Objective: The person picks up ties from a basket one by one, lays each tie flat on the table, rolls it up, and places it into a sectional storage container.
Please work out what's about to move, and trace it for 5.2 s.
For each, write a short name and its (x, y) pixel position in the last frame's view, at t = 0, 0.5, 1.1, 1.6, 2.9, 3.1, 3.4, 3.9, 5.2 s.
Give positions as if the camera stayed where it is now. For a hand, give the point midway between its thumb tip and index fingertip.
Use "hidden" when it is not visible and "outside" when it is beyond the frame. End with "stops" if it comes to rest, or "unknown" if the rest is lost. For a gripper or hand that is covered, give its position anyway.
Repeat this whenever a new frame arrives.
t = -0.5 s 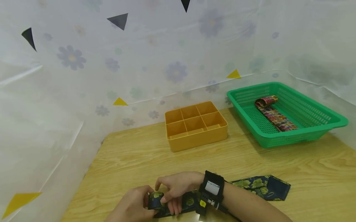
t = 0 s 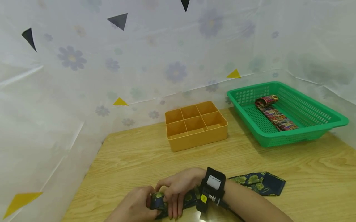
navy tie with green floral pattern: (190, 199) (190, 199) (190, 198) (191, 196) (188, 194) (188, 194) (187, 195) (188, 195) (169, 198)
left hand: (159, 206) (161, 207) (158, 207) (160, 203) (158, 200) (159, 200) (163, 198) (165, 200) (164, 196)
right hand: (159, 199) (157, 199) (158, 195) (163, 194) (163, 188) (163, 190) (161, 192) (162, 191) (160, 188)

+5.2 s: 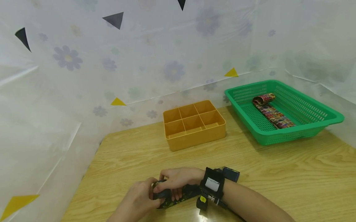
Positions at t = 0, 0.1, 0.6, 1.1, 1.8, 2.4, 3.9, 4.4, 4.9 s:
left hand: (163, 195) (162, 198) (162, 200) (166, 196) (168, 201) (163, 200) (161, 204) (164, 204) (165, 203)
right hand: (159, 188) (159, 188) (163, 188) (165, 188) (164, 190) (167, 190) (172, 191) (168, 191) (169, 189)

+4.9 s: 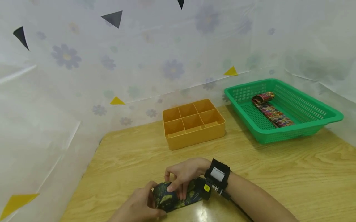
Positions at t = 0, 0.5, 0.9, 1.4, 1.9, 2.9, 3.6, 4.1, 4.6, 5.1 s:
navy tie with green floral pattern: (166, 197) (166, 195) (169, 196) (169, 196) (171, 196) (172, 195) (172, 196) (166, 182) (169, 156) (175, 144)
left hand: (164, 201) (164, 198) (167, 198) (168, 199) (167, 200) (169, 197) (169, 191) (165, 177) (173, 153) (179, 143)
right hand: (168, 187) (169, 186) (165, 188) (172, 187) (169, 187) (174, 185) (171, 189) (170, 175) (174, 152) (182, 146)

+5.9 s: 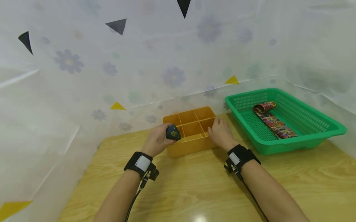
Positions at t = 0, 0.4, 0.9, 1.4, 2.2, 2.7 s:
navy tie with green floral pattern: (173, 133) (175, 132) (179, 136) (179, 135) (178, 138) (176, 137)
left hand: (176, 133) (178, 133) (181, 136) (183, 136) (190, 134) (187, 132)

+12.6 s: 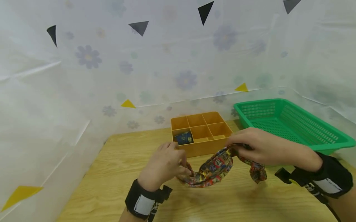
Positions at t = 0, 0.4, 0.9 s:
left hand: (192, 166) (224, 168) (174, 179)
right hand: (229, 149) (223, 150) (247, 157)

